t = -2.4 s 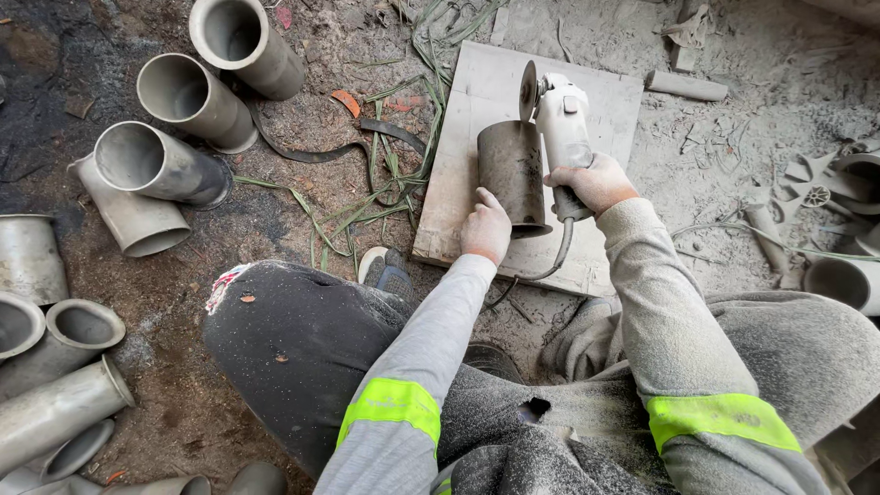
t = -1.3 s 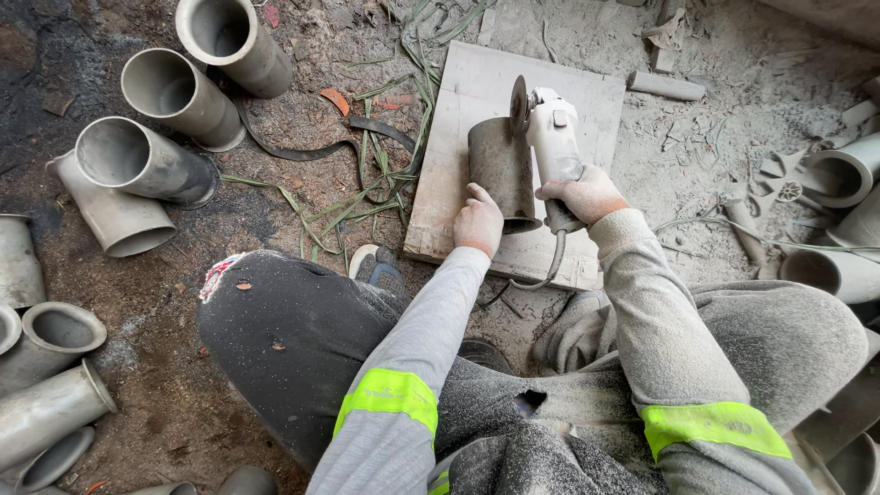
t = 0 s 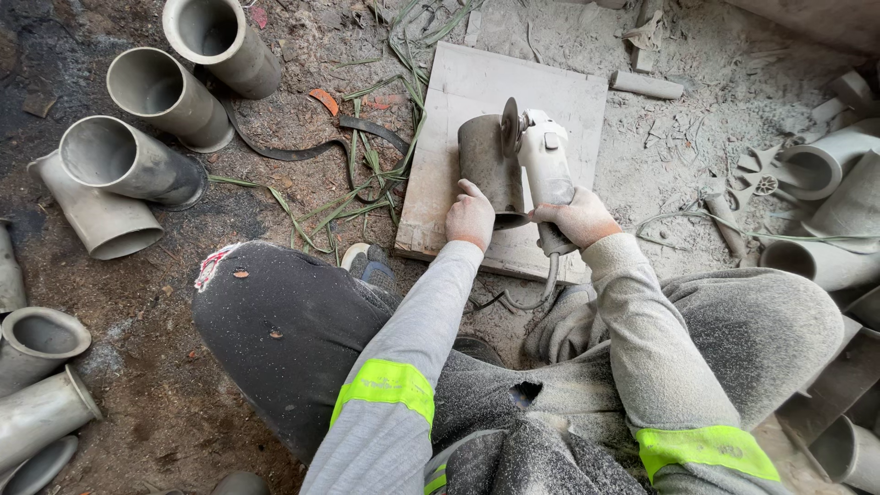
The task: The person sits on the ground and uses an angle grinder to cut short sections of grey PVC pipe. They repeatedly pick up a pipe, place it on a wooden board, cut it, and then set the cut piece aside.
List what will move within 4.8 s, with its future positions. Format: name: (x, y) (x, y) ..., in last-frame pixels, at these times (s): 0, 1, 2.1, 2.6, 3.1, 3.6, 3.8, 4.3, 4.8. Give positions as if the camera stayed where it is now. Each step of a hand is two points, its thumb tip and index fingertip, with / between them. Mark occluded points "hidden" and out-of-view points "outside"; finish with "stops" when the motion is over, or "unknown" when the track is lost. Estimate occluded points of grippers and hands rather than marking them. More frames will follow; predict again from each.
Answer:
white angle grinder: (545, 168) (547, 195) (548, 216) (549, 224) (551, 235) (564, 233) (545, 231) (537, 216) (523, 207)
short grey flanged PVC pipe: (491, 169) (491, 170) hidden (490, 167) (487, 167) (382, 182) (549, 78) hidden hidden
right hand: (535, 214)/(543, 206) (535, 242)/(545, 231) (537, 268)/(549, 250) (539, 279)/(550, 259) (545, 287)/(550, 270) (552, 264)/(555, 265) (539, 264)/(538, 264) (534, 257)/(534, 255) (524, 246)/(526, 241)

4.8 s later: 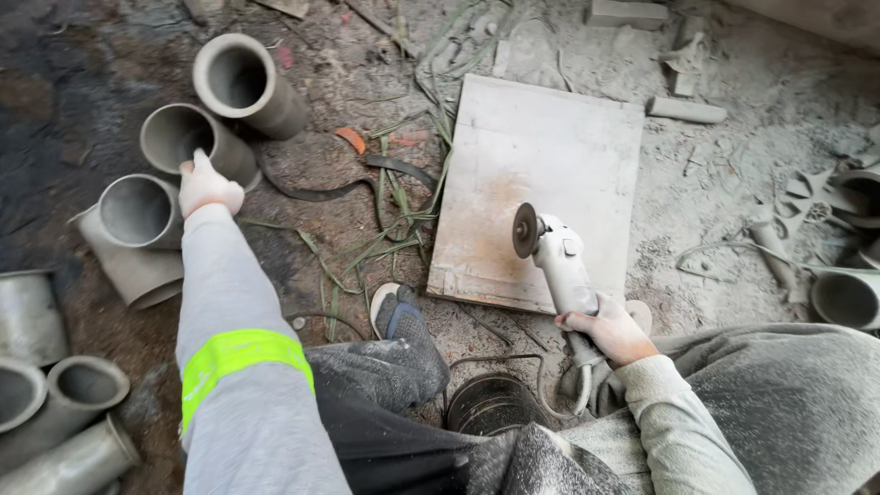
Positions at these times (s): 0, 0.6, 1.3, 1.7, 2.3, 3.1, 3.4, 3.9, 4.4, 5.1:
white angle grinder: (564, 276) (598, 274) (627, 271) (605, 258) (583, 198) (581, 207) (581, 210) (585, 224) (585, 237) (584, 253)
short grey flanged PVC pipe: (201, 148) (380, 165) (537, 244) (525, 231) stops
left hand: (226, 179)/(197, 148) (340, 126)/(343, 119) (521, 309)/(516, 243) (504, 276)/(484, 247) (504, 271)/(488, 245) stops
right hand: (564, 320)/(565, 312) (588, 314)/(587, 307) (609, 315)/(608, 303) (591, 306)/(592, 293) (571, 238)/(577, 233) (569, 248)/(577, 237) (570, 252)/(578, 239) (572, 267)/(580, 257) (571, 281)/(580, 271) (573, 298)/(579, 290)

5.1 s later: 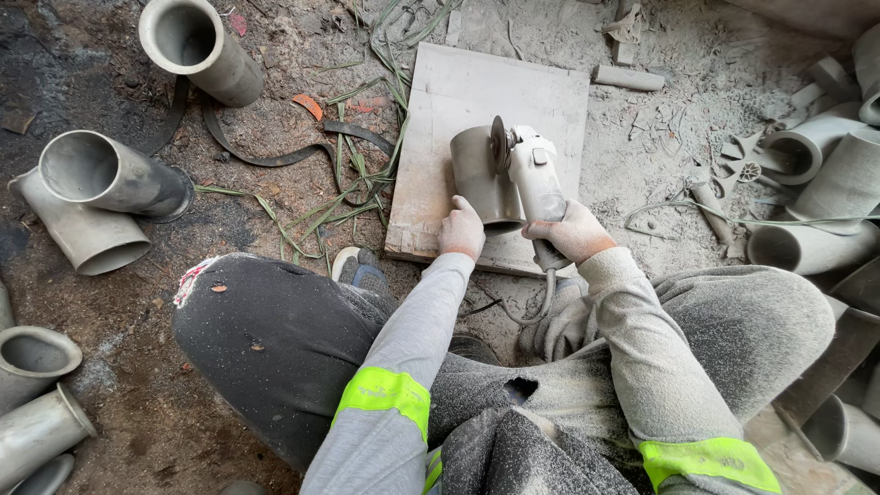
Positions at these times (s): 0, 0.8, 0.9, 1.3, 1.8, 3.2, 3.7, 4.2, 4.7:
white angle grinder: (536, 187) (539, 205) (540, 206) (541, 215) (542, 224) (561, 208) (556, 197) (521, 162) (501, 176)
short grey flanged PVC pipe: (485, 179) (485, 177) (486, 177) (485, 177) (485, 176) (438, 166) (415, 164) (413, 155) (438, 125)
left hand: (469, 219)/(451, 197) (469, 217)/(451, 196) (470, 219)/(452, 196) (469, 216)/(452, 197) (468, 214)/(451, 196) (432, 202)/(409, 167) (562, 193)/(535, 217) (391, 188)/(380, 173) (413, 166)/(415, 154)
right hand: (529, 231)/(535, 225) (530, 255)/(542, 240) (529, 256)/(543, 240) (531, 266)/(542, 246) (532, 277)/(543, 253) (541, 257)/(560, 241) (533, 244)/(543, 232) (518, 197)/(515, 196) (491, 202)/(499, 204)

